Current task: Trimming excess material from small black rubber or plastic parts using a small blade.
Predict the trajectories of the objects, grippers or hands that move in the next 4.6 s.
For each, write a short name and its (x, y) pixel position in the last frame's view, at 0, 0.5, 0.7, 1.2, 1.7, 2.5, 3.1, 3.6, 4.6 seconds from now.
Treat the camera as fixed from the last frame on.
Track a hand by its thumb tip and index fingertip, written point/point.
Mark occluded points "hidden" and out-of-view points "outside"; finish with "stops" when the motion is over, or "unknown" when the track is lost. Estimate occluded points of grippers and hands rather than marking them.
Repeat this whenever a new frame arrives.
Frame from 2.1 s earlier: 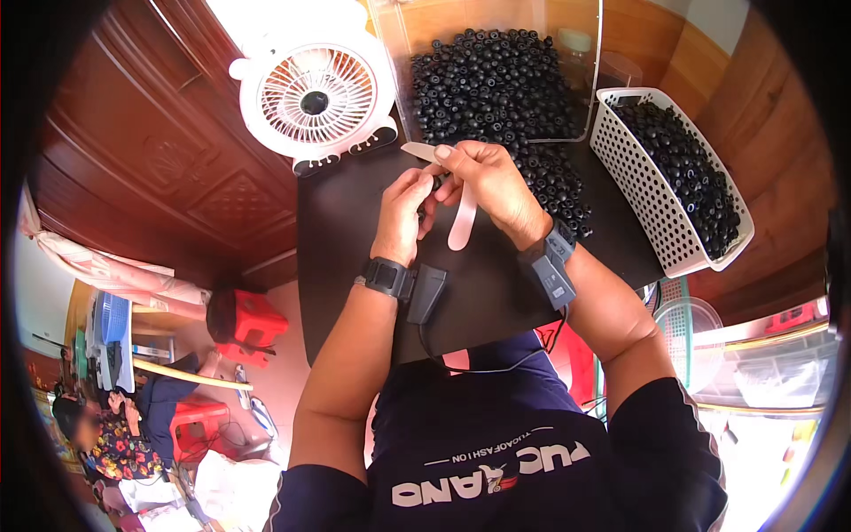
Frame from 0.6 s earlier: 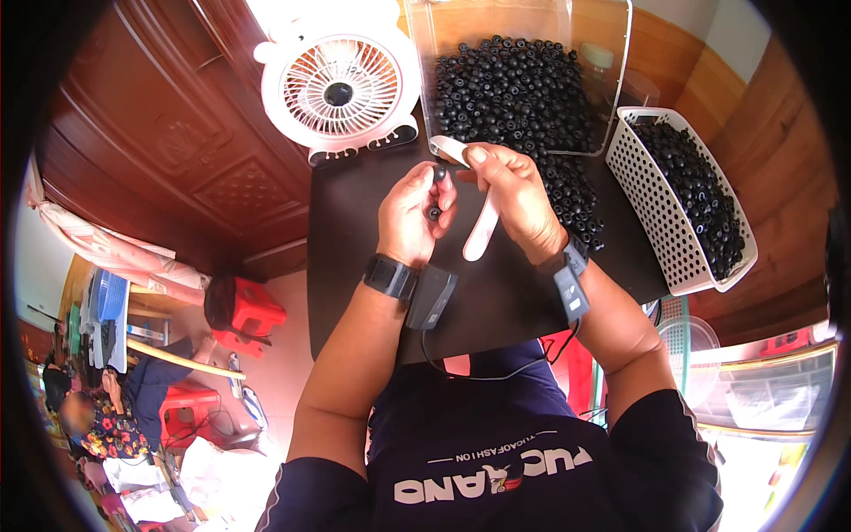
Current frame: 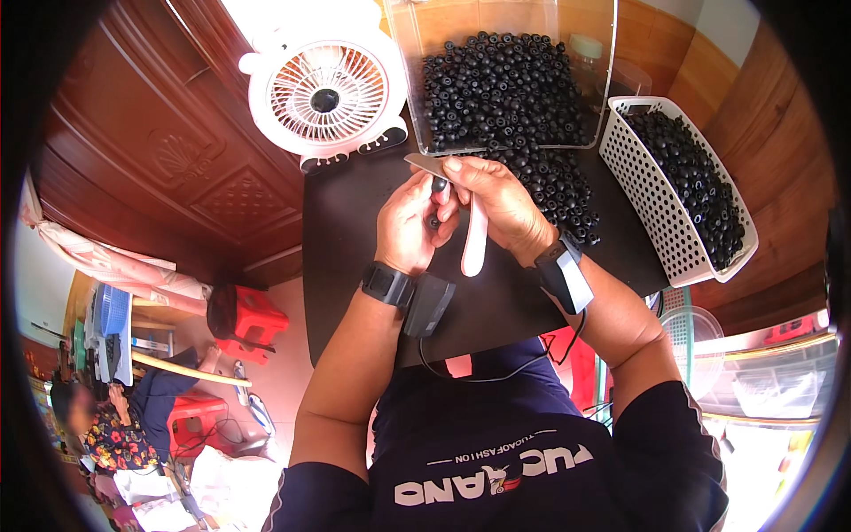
small knife with pink handle: (477, 215) (478, 217) (479, 218) (474, 218) (471, 220) (476, 219) (467, 223) (488, 197) (462, 231)
small black rubber part: (439, 184) (443, 182) (441, 184) (439, 184) (437, 184) (438, 184) (434, 188) (423, 180) (405, 174)
handful of small black rubber parts: (432, 222) (442, 223) (439, 225) (437, 226) (438, 226) (437, 226) (439, 228) (430, 218) (415, 214)
left hand: (422, 173)/(439, 197) (424, 173)/(441, 194) (420, 174)/(440, 196) (420, 178)/(440, 198) (419, 175)/(437, 197) (420, 174)/(439, 198) (419, 177)/(436, 200) (412, 173)/(427, 193) (391, 171)/(411, 184)
right hand: (453, 162)/(452, 190) (456, 155)/(422, 165) (454, 161)/(423, 172) (449, 166)/(422, 174) (449, 167)/(421, 171) (451, 165)/(423, 169) (442, 169)/(428, 188) (478, 135)/(453, 138) (430, 198)/(436, 206)

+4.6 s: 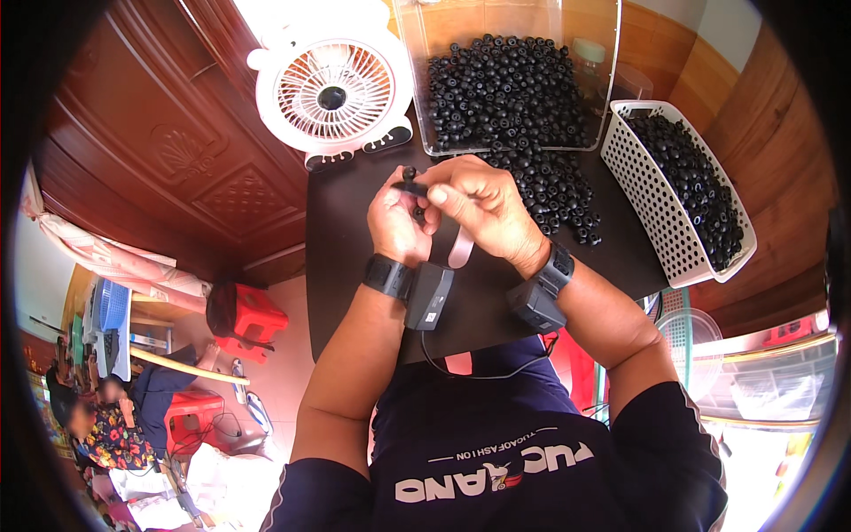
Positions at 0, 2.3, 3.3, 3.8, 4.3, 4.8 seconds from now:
small knife with pink handle: (465, 229) (477, 220) (480, 218) (474, 222) (489, 203) (475, 210)
small black rubber part: (410, 173) (428, 179) (437, 182) (435, 186) (432, 180) (439, 180)
handful of small black rubber parts: (419, 213) (428, 220) (436, 222) stops
left hand: (396, 170)/(415, 183) (410, 169)/(428, 191) (422, 172)/(436, 198) (422, 174)/(434, 199) (420, 172)/(434, 194) (425, 171)/(441, 195)
right hand: (435, 196)/(440, 204) (455, 166)/(429, 171) (455, 162)/(439, 185) (448, 171)/(432, 187) (475, 140)/(457, 159) (457, 158)/(454, 166)

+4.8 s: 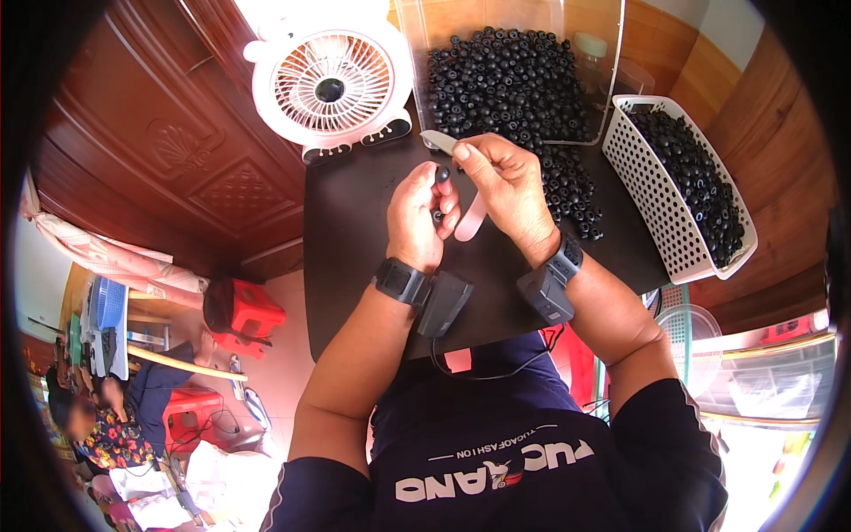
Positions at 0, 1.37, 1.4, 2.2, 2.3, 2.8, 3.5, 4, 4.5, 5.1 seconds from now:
small knife with pink handle: (477, 203) (524, 153) (524, 153) (512, 159) (505, 166) (472, 208) (481, 205) (479, 206) (466, 226) (480, 211)
handful of small black rubber parts: (437, 215) (425, 195) (427, 193) (421, 196) (421, 196) (427, 200) (417, 212) stops
small black rubber part: hidden hidden hidden hidden (435, 162) (437, 174) (428, 172) (442, 172) (416, 165) (425, 167)
left hand: (427, 163)/(443, 188) (429, 163)/(436, 159) (435, 160)/(441, 155) (454, 146)/(454, 162) (429, 152)/(439, 169) (425, 159)/(442, 171) (419, 165)/(429, 177) (431, 163)/(444, 173) (403, 162)/(420, 175) (412, 164)/(428, 183)
right hand: (460, 151)/(457, 159) (522, 102)/(523, 130) (522, 102)/(524, 131) (508, 109)/(501, 133) (502, 107)/(489, 129) (450, 157)/(436, 169) (461, 150)/(447, 166) (459, 148)/(449, 169) (437, 190)/(442, 201) (464, 159)/(453, 181)

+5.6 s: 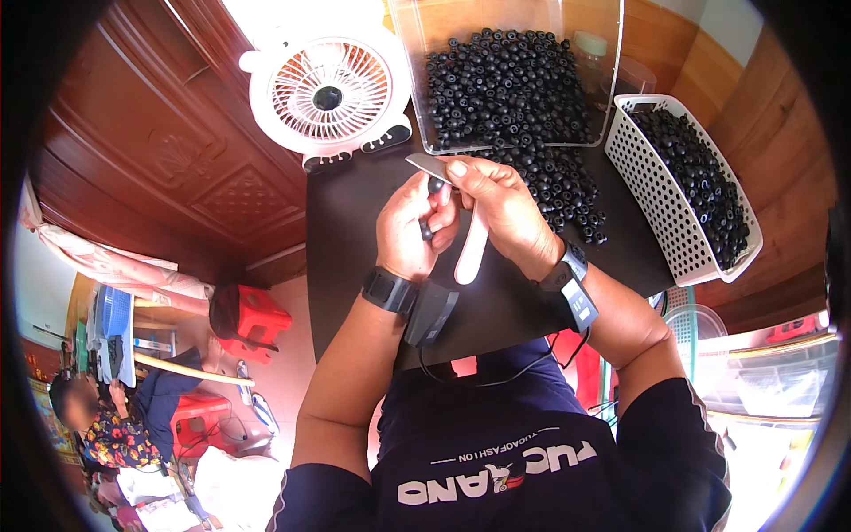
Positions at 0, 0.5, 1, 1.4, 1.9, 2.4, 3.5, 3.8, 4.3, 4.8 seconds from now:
small knife with pink handle: (479, 223) (478, 226) (479, 226) (473, 236) (478, 224) (473, 231) (531, 149) (539, 143) (516, 145) (518, 114)
handful of small black rubber parts: (425, 230) (435, 233) (432, 233) (435, 234) (437, 234) (437, 234) (393, 218) (392, 209) (533, 57) hidden
left hand: (421, 183)/(445, 197) (426, 181)/(446, 202) (422, 177)/(444, 203) (424, 184)/(441, 202) (432, 184)/(447, 200) (431, 187)/(442, 201) (390, 175)/(403, 182) (385, 175)/(395, 182) (535, 11)/(549, 31) (685, 81)/(688, 105)
right hand: (459, 166)/(431, 175) (457, 166)/(429, 174) (458, 166)/(446, 194) (449, 173)/(430, 190) (456, 168)/(429, 178) (452, 171)/(426, 180) (548, 98)/(532, 111) (560, 96)/(542, 106) (533, 99)/(518, 119) (521, 104)/(523, 103)

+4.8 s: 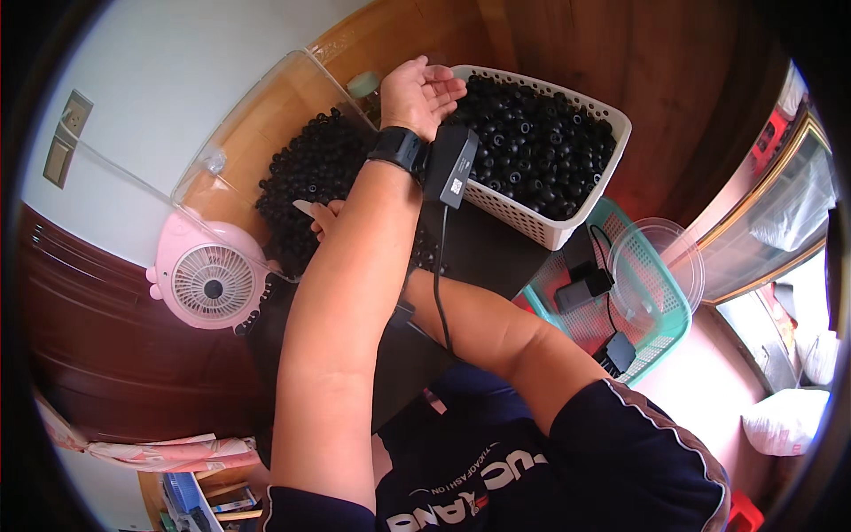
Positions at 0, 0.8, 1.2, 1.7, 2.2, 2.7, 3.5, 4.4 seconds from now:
small knife with pink handle: (319, 218) (362, 202) (357, 211) (326, 286) (328, 317) (325, 320) (313, 349) (322, 332)
small black rubber part: hidden hidden hidden (300, 283) (305, 298) (303, 301) hidden (292, 318)
left hand: (420, 56)/(443, 73) (308, 262)/(315, 263) (349, 269)/(341, 263) (292, 280)/(304, 282) (300, 302)/(311, 297) (294, 306)/(308, 297) (272, 314)/(283, 310) (279, 320)/(297, 318)
right hand: (314, 210)/(318, 206) (353, 161)/(350, 177) (348, 166)/(348, 187) (290, 255)/(292, 273) (290, 291)/(296, 305) (287, 294)/(294, 309) (286, 345)/(300, 341) (284, 303)/(284, 314)

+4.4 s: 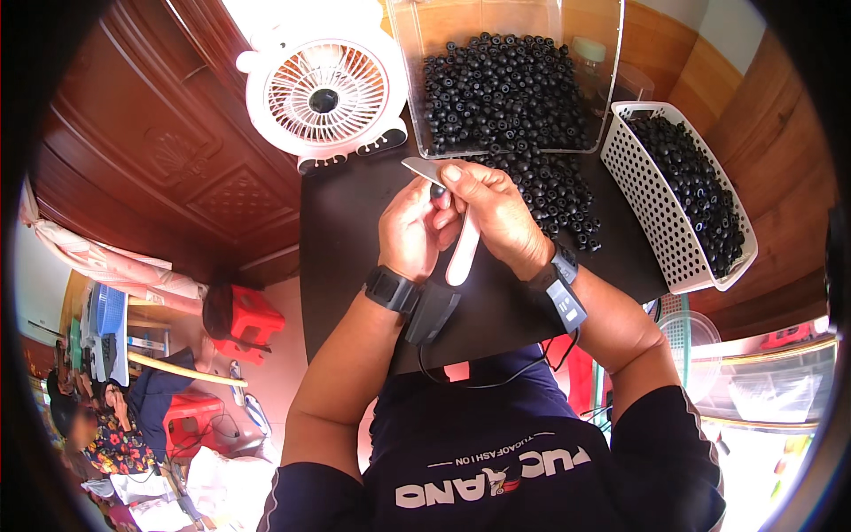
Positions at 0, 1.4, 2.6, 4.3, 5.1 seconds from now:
small knife with pink handle: (469, 229) (467, 234) (529, 149) (480, 215) (478, 213)
small black rubber part: (437, 190) (434, 191) hidden (422, 233) (430, 230)
left hand: (418, 182)/(443, 194) (418, 178)/(439, 191) (508, 209)/(506, 197) (441, 185)/(453, 194) (437, 184)/(457, 172)
right hand: (449, 169)/(430, 181) (444, 173)/(422, 185) (544, 99)/(525, 113) (456, 160)/(448, 187) (457, 158)/(450, 183)

